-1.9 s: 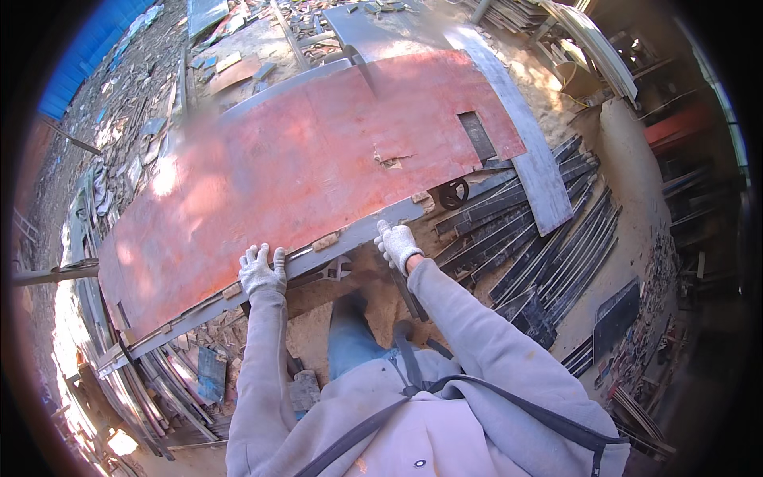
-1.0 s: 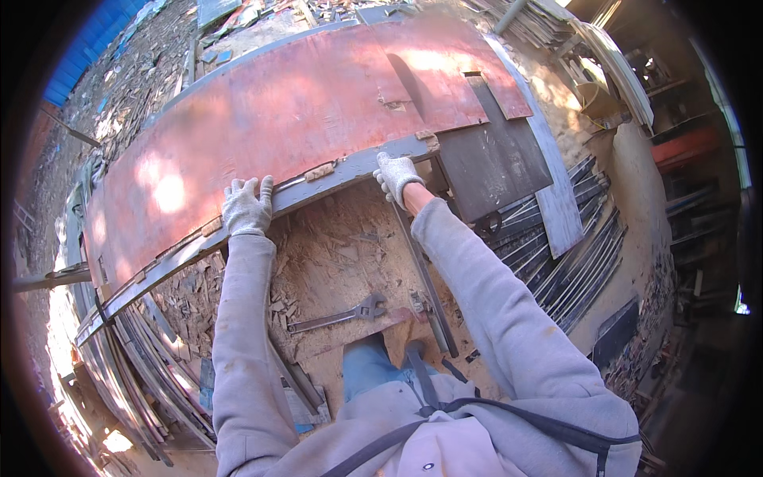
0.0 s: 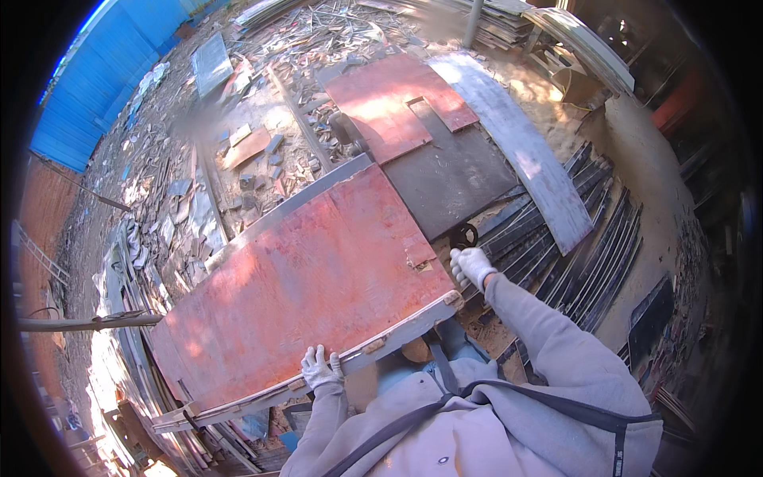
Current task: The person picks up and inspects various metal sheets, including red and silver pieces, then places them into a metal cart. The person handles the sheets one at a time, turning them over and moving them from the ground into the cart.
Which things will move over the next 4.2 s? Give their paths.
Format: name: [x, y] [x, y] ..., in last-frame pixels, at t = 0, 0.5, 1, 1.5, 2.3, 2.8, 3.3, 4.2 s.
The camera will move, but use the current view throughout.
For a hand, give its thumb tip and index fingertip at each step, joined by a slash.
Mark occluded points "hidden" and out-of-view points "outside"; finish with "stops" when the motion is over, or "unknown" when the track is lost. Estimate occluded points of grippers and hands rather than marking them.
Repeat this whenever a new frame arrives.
large red plywood sheet: [298, 284] [324, 316] [315, 328] [299, 339] [299, 339] [299, 339] [297, 330] [270, 254]
gray metal sliding saw table: [340, 367] [365, 392] [361, 406] [349, 402] [349, 402] [349, 402] [346, 396] [313, 306]
notched red plywood panel: [399, 101] [405, 107] [419, 153] [447, 250] [413, 245] [414, 256] [412, 253] [380, 192]
left hand: [336, 355]/[320, 347] [358, 385]/[342, 374] [352, 398]/[335, 390] [412, 323]/[408, 316] [397, 331]/[372, 329] [405, 339]/[380, 336] [403, 334]/[380, 330] [366, 258]/[345, 254]
right hand: [452, 250]/[453, 264] [426, 136]/[436, 140] [457, 183]/[455, 185] [467, 309]/[465, 313] [487, 274]/[494, 262] [491, 283]/[493, 274] [487, 277]/[489, 260] [456, 209]/[459, 195]

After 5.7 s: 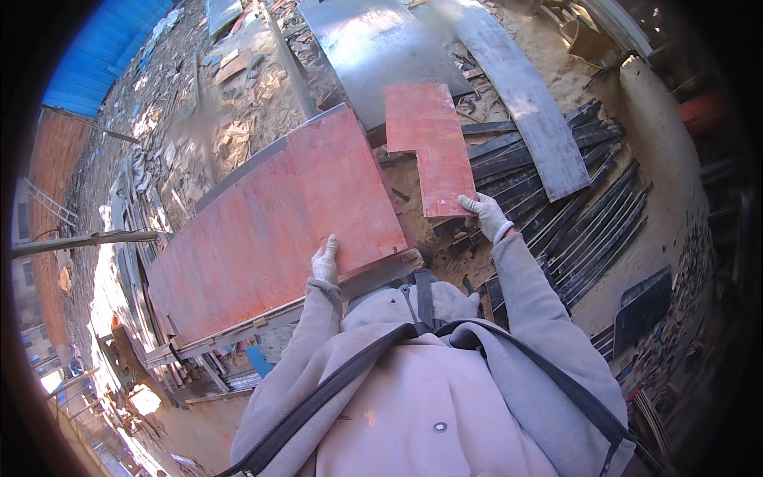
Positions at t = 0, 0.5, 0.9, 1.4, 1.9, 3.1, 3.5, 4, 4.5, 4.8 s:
large red plywood sheet: [244, 244] [244, 244] [244, 244] [244, 244] [244, 244] [244, 244] [244, 244] [234, 104] [230, 98] [230, 94]
gray metal sliding saw table: [292, 315] [292, 315] [292, 315] [292, 315] [292, 315] [292, 315] [292, 315] [275, 285] [273, 280] [270, 275]
notched red plywood panel: [434, 141] [420, 147] [361, 175] [373, 209] [371, 180] [366, 162] [358, 142] [350, 130] stops
rectangular red plywood piece: [346, 191] [204, 360] [280, 361] stops
left hand: [329, 238]/[332, 243] [244, 387]/[247, 398] [372, 233]/[372, 235] [364, 266]/[365, 256] [376, 244]/[362, 230] [383, 241]/[369, 226] [372, 213]/[360, 199] [370, 207]/[358, 198] [363, 201]/[355, 197] [358, 197]/[352, 193]
right hand: [461, 197]/[457, 196] [454, 206]/[453, 202] [376, 276]/[380, 267] [430, 189]/[423, 154] [404, 169]/[404, 155] [403, 164]/[406, 151] [397, 141]/[400, 134] [389, 129]/[390, 127] stops

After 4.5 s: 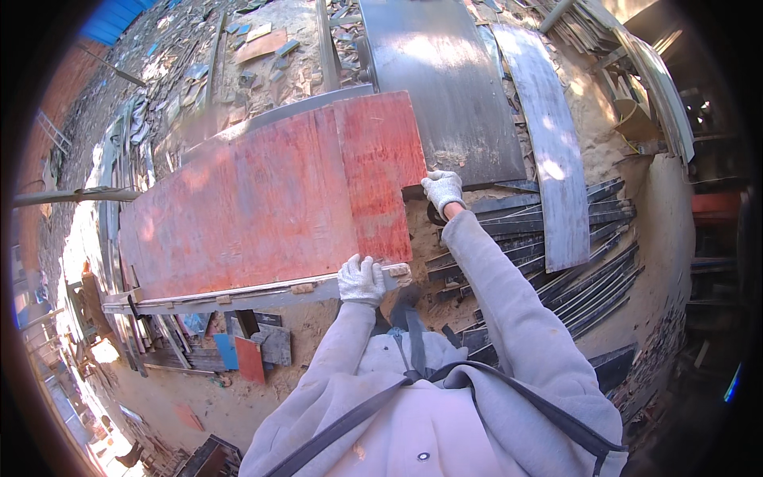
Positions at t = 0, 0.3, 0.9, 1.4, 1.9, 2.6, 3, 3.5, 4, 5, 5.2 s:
large red plywood sheet: [250, 205] [249, 201] [244, 159] [241, 134] [242, 106] [245, 89] [243, 97] [242, 86] [250, 128] [246, 225] [246, 225]
gray metal sliding saw table: [260, 299] [257, 294] [253, 249] [248, 217] [244, 181] [244, 161] [242, 169] [238, 154] [249, 207] [254, 328] [254, 328]
notched red plywood panel: [379, 173] [377, 168] [367, 122] [356, 94] [348, 66] [342, 52] [340, 59] [336, 47] [352, 97] [347, 185] [316, 232]
narrow red plywood strip: hidden hidden hidden hidden [379, 32] [375, 23] [372, 30] [376, 19] [480, 116] [533, 292] [453, 261]
left hand: [376, 266]/[369, 258] [373, 260]/[366, 253] [363, 206]/[358, 205] [357, 165]/[352, 167] [353, 127]/[346, 131] [356, 107]/[348, 111] [355, 116]/[348, 121] [349, 102]/[342, 106] [360, 160]/[352, 164] [342, 239]/[363, 223] [286, 295]/[333, 259]
right hand: [424, 180]/[423, 176] [421, 173]/[420, 170] [412, 126]/[413, 124] [405, 94]/[406, 93] [407, 64]/[405, 66] [410, 49]/[408, 52] [406, 54]/[405, 56] [409, 46]/[409, 48] [490, 147]/[490, 149] [506, 300]/[506, 295] [437, 270]/[436, 265]

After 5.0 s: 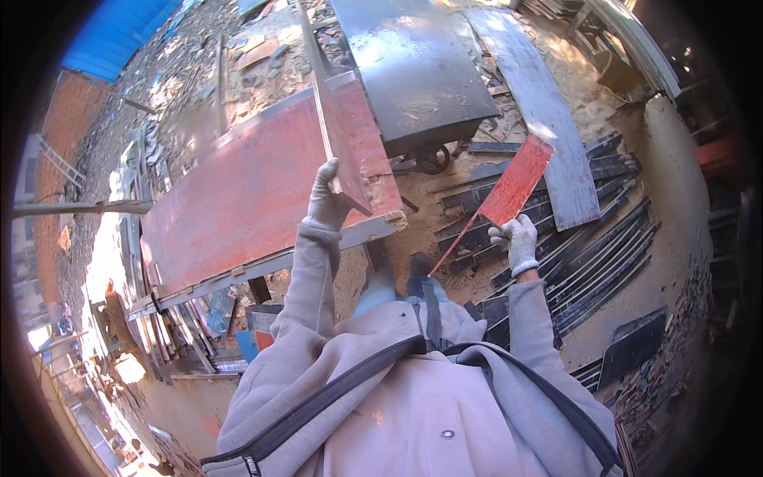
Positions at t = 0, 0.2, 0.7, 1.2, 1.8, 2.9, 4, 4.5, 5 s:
notched red plywood panel: [334, 125] [312, 154] [429, 203] [448, 139] [419, 102] [422, 72] [265, 331] stops
narrow red plywood strip: [516, 181] [423, 151] [307, 175] [318, 171] [317, 184] [280, 202] [188, 300] [260, 186] [329, 143]
left hand: [331, 163]/[354, 160] [277, 194]/[323, 177] [332, 274]/[355, 209] [340, 204]/[298, 179] [334, 231]/[293, 214] [313, 248]/[270, 242] [255, 313]/[207, 326] [307, 190]/[324, 193] [295, 153]/[291, 153]
right hand: [508, 225]/[507, 221] [428, 196]/[428, 192] [550, 129]/[490, 126] [493, 164]/[493, 158] [464, 112]/[468, 106] [469, 54]/[470, 54] [319, 239]/[315, 215] [375, 250]/[370, 214] [437, 179]/[429, 170]

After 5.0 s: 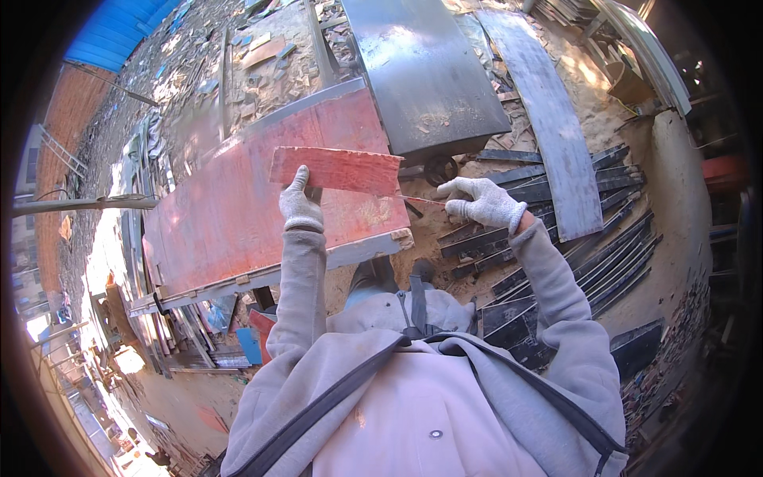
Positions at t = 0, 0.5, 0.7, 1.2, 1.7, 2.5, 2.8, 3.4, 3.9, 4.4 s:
large red plywood sheet: [262, 203] [262, 203] [262, 203] [288, 195] [286, 185] [284, 181] [284, 184] [251, 192] [275, 198] [248, 206]
gray metal sliding saw table: [274, 277] [274, 277] [274, 277] [286, 261] [276, 253] [276, 253] [275, 258] [312, 265] [279, 273] [264, 280]
narrow red plywood strip: [337, 171] [343, 110] [345, 108] [346, 108] [342, 98] [340, 88] [307, 62] [351, 146] [628, 402] hidden
left hand: [302, 168]/[297, 167] [309, 130]/[287, 117] [321, 131]/[301, 105] [328, 123]/[315, 97] [324, 111]/[313, 87] [323, 105]/[310, 86] [315, 91]/[292, 87] [335, 184]/[321, 135] [332, 264]/[318, 245] [345, 266]/[334, 247]
right hand: [445, 206]/[438, 194] [422, 108]/[415, 104] [413, 99]/[410, 98] [410, 99]/[409, 100] [405, 89]/[405, 90] [400, 85]/[402, 88] [410, 70]/[425, 81] [387, 130]/[395, 132] [592, 374]/[583, 366] [430, 198]/[440, 200]

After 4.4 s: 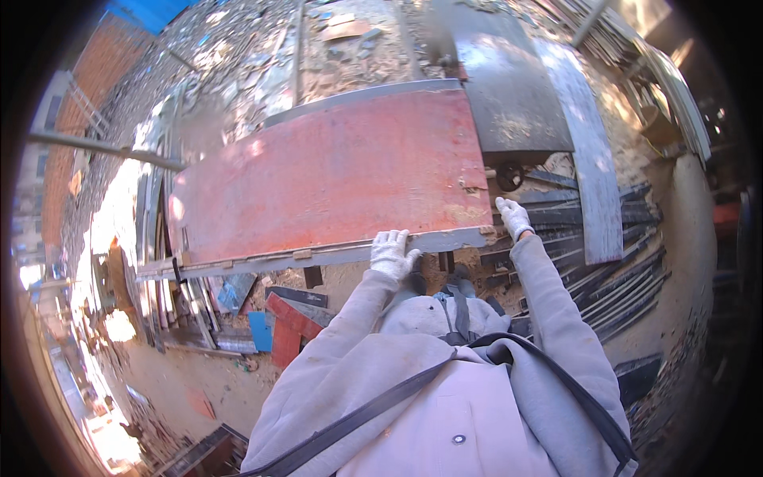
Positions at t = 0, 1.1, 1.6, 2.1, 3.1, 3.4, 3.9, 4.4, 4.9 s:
large red plywood sheet: [328, 173] [401, 203] [455, 247] [245, 376] [285, 200] [280, 174] [289, 170] [341, 163] [337, 152]
gray metal sliding saw table: [324, 256] [312, 258] [312, 258] [312, 258] [312, 258] [312, 258] [312, 258] [361, 260] [343, 249]
left hand: [418, 253]/[408, 233] [385, 247]/[385, 246] [483, 325]/[469, 316] unknown
right hand: [497, 201]/[502, 204] [605, 244]/[595, 247] [579, 317]/[570, 327] [720, 271]/[696, 170] [479, 193]/[454, 189] [456, 191]/[443, 206] [419, 212]/[411, 237] [389, 238]/[405, 232] [377, 229]/[391, 217]

